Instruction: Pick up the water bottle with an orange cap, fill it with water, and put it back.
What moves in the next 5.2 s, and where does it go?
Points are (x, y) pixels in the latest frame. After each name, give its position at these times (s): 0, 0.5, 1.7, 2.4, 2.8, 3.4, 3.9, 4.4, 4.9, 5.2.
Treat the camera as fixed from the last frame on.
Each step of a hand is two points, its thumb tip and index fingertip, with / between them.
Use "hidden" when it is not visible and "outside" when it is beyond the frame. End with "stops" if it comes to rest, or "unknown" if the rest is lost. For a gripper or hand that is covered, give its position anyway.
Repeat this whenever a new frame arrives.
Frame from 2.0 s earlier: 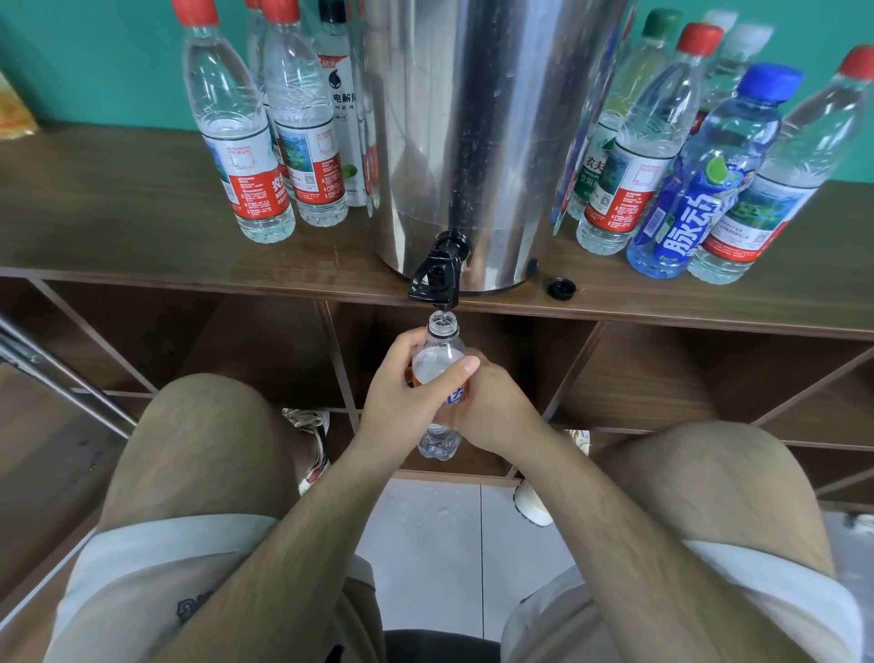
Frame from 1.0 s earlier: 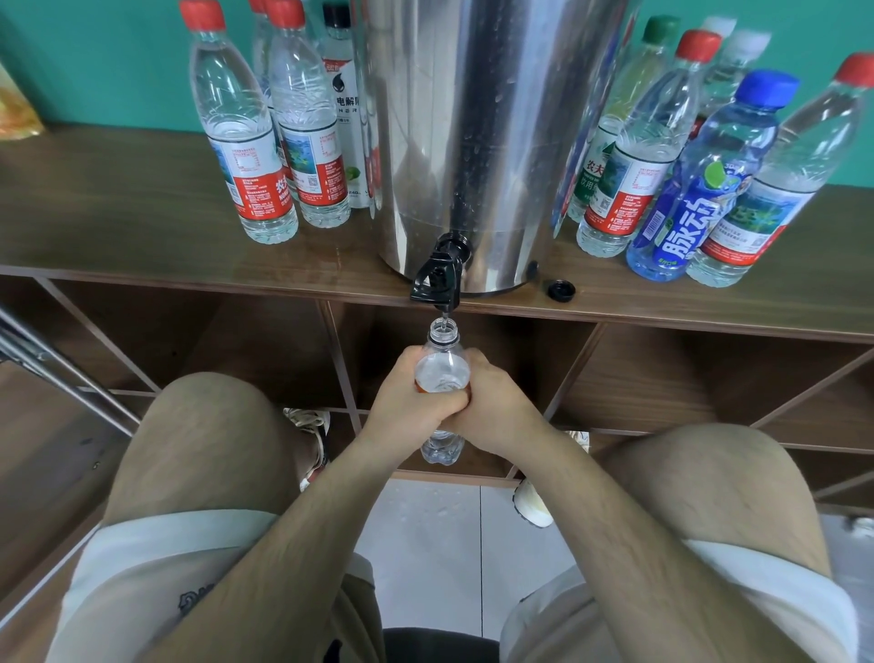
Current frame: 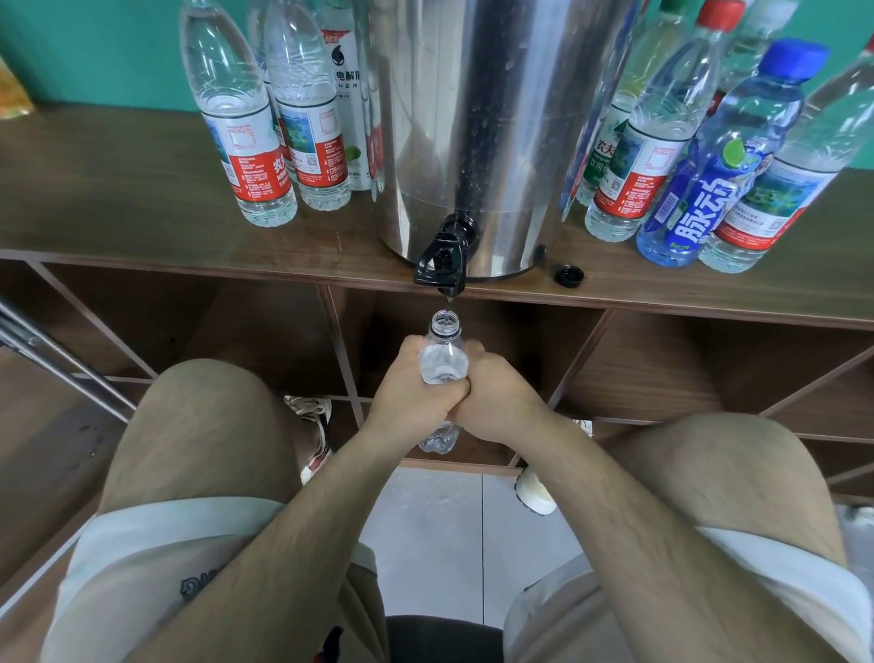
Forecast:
left hand: (465, 375)/(441, 345) (464, 377)/(440, 347) (463, 380)/(444, 354) (465, 379)/(451, 361) (465, 376)/(455, 361) (463, 374)/(453, 360) (462, 372)/(451, 361) (461, 372)/(452, 366) (462, 375)/(450, 367) (462, 373)/(445, 363)
right hand: (437, 393)/(445, 361) (436, 398)/(442, 366) (437, 401)/(439, 370) (437, 404)/(438, 372) stops

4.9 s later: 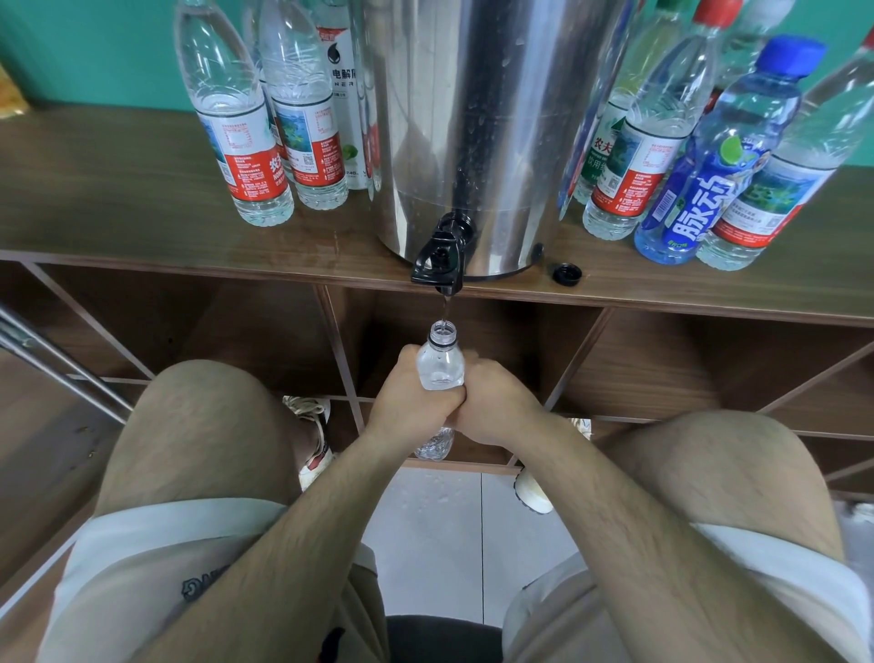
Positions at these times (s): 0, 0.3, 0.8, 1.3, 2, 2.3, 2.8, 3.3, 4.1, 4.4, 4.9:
orange-label Fanta bottle: (438, 391) (438, 391) (438, 392) (438, 392) (437, 391) (444, 389) (439, 382) (440, 378) (442, 372) stops
black dispenser tap lever: (436, 264) (436, 264) (436, 264) (436, 264) (436, 264) (436, 264) (436, 264) (440, 267) (444, 261) (445, 252) (445, 201)
left hand: (461, 374)/(448, 366) (460, 372)/(444, 362) (460, 371)/(442, 360) (461, 372)/(441, 360) (459, 377)/(440, 358) (466, 387)/(444, 356) (468, 378)/(441, 361) (466, 374)/(433, 341) (468, 370)/(435, 342) (466, 369)/(432, 338) (468, 368)/(433, 332)
right hand: (434, 406)/(435, 374) (435, 406)/(433, 376) (433, 406)/(433, 377) (433, 405)/(432, 378) (434, 403)/(434, 372) (456, 411)/(462, 363) (475, 270)/(454, 238) (453, 285)/(446, 266) (470, 281)/(448, 261) (475, 266)/(455, 252) (521, 274)/(535, 245)

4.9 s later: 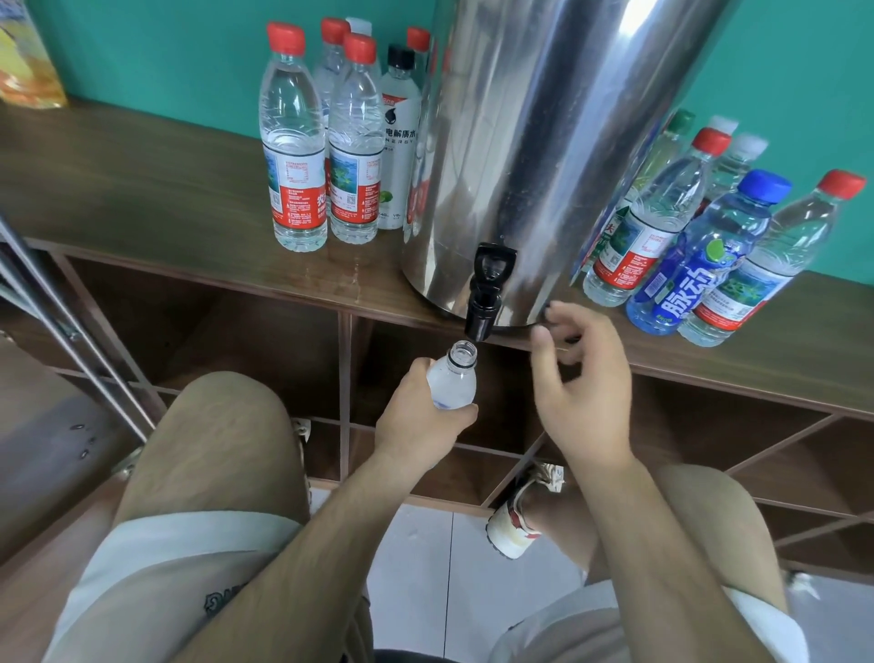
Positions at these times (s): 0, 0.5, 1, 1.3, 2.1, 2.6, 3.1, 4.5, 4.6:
orange-label Fanta bottle: (448, 406) (450, 412) (451, 438) (451, 445) (462, 488) (461, 511) (463, 545) (483, 497) (477, 496)
black bottle cap: hidden (569, 336) (496, 378) (502, 388) (516, 398) (526, 401) (552, 429) hidden hidden
left hand: (474, 407)/(444, 370) (479, 413)/(448, 375) (482, 443)/(463, 404) (485, 457)/(467, 415) (492, 488)/(505, 441) (487, 505)/(515, 474) (483, 537)/(541, 514) (521, 505)/(553, 455) (519, 503)/(545, 449)
right hand: (540, 330)/(553, 307) (562, 333)/(575, 314) (489, 396)/(495, 362) (505, 396)/(489, 371) (531, 410)/(511, 380) (540, 415)/(522, 384) (557, 449)/(533, 422) (532, 369)/(581, 411) (530, 374)/(585, 424)

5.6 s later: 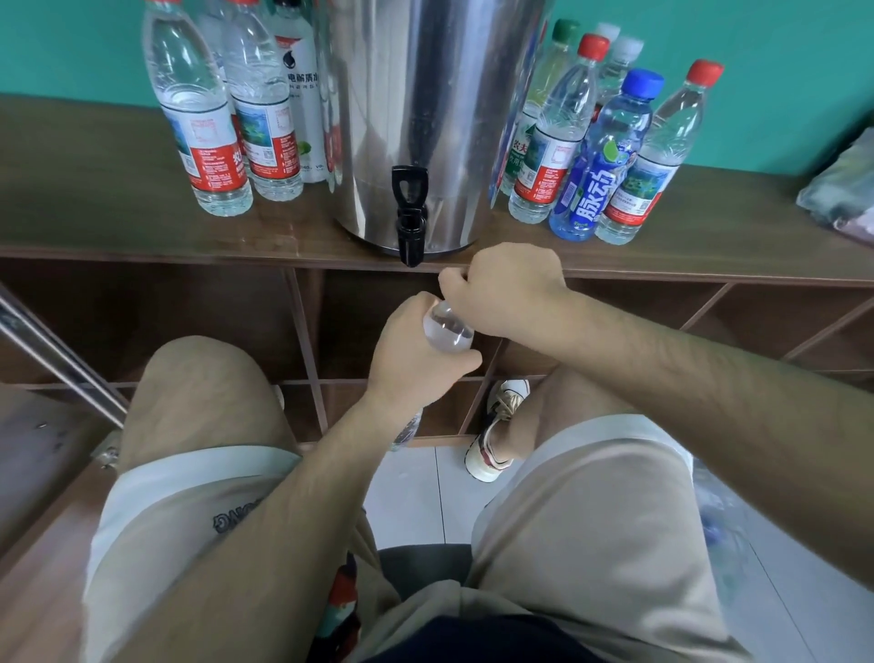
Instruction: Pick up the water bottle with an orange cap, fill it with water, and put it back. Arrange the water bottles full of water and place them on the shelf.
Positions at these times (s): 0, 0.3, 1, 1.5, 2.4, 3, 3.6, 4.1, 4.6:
orange-label Fanta bottle: (430, 366) (434, 381) (404, 371) (279, 95) (251, 125) (250, 137) outside hidden hidden
black bottle cap: hidden hidden (410, 214) outside outside outside hidden hidden hidden
red-capped water bottle: (199, 112) (199, 112) (199, 112) (199, 112) (194, 109) (175, 129) hidden hidden hidden
left hand: (474, 354)/(455, 325) (476, 364)/(470, 323) (444, 305)/(416, 270) outside (222, 125)/(176, 98) (221, 150)/(184, 115) unknown
right hand: (455, 260)/(485, 296) (451, 266)/(499, 300) (417, 234)/(454, 272) (239, 174)/(317, 92) (237, 167)/(286, 116) (234, 186)/(285, 136) outside unknown

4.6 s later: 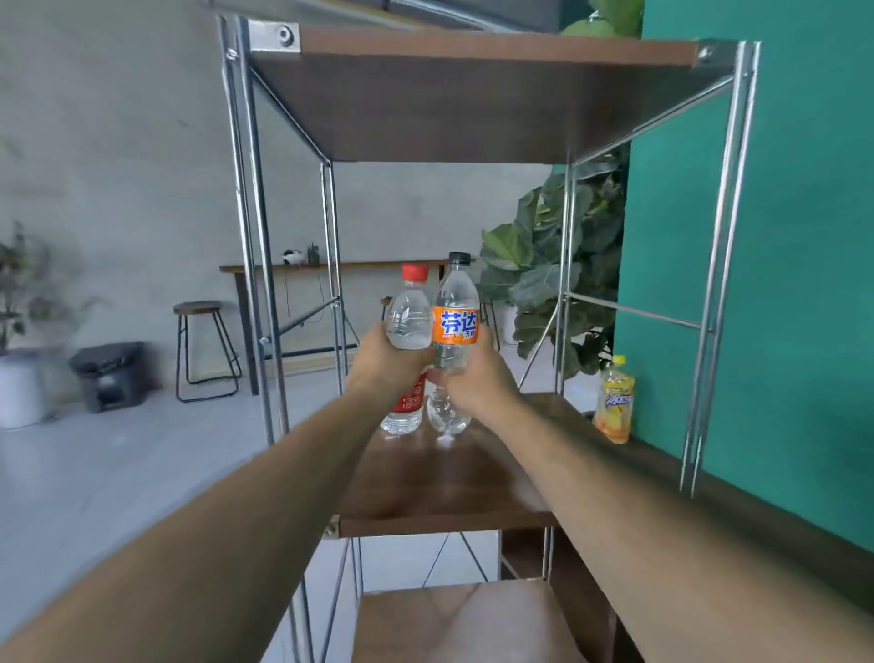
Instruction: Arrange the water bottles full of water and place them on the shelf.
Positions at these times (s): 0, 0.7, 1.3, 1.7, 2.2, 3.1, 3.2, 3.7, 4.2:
orange-label Fanta bottle: (455, 347) (427, 342) stops
black bottle cap: (459, 258) (428, 260) stops
red-capped water bottle: (407, 351) (374, 341) stops
red-capped water bottle: outside outside outside outside outside outside outside outside (838, 594)
left hand: (433, 351)/(410, 338) (392, 344)/(370, 345) (492, 377)/(477, 362) (842, 544)/(810, 479) outside outside outside outside (865, 537)/(795, 498)
right hand: (428, 372)/(462, 335) (416, 380)/(429, 357) (508, 416)/(517, 373) outside outside outside outside outside (867, 598)/outside

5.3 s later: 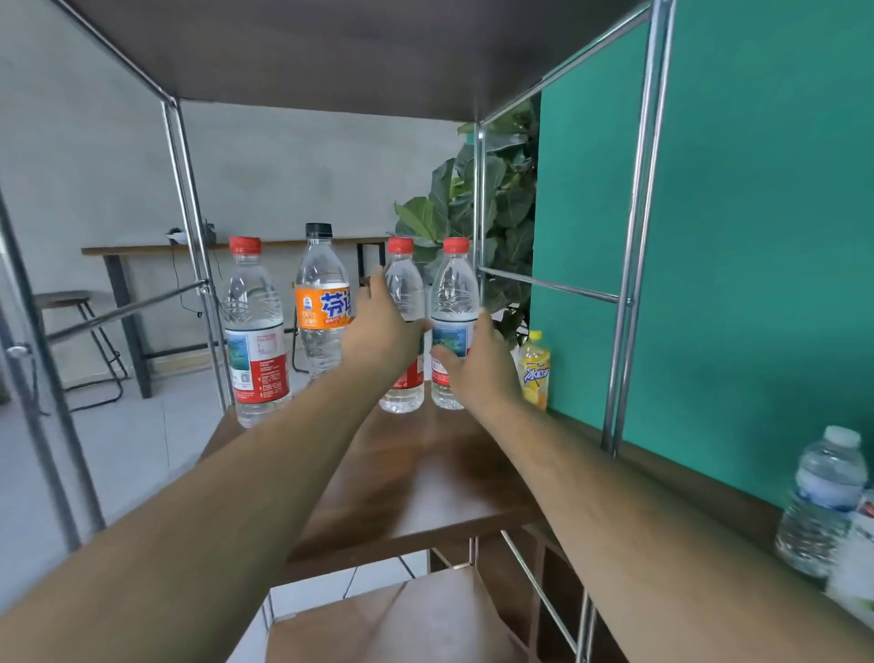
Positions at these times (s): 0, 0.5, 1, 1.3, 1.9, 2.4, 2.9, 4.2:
black-capped white-label bottle: (858, 561) (858, 561) (858, 561) (858, 561) outside (852, 555) (788, 616) (340, 358)
small white-capped water bottle: (822, 502) (822, 502) (822, 502) (822, 502) (822, 494) (771, 509) (699, 609) (252, 368)
left hand: (427, 318)/(380, 267) (420, 329)/(402, 296) (685, 467)/(684, 433) (789, 501)/(791, 466) (840, 499)/(810, 427) (805, 527)/(777, 490) (753, 617)/(704, 544) (287, 325)/(188, 257)
right hand: (436, 347)/(471, 319) (456, 354)/(474, 323) (752, 493)/(757, 464) (818, 517)/(849, 487) (841, 531)/outside (815, 549)/outside (755, 613)/(850, 566) (297, 356)/(350, 307)

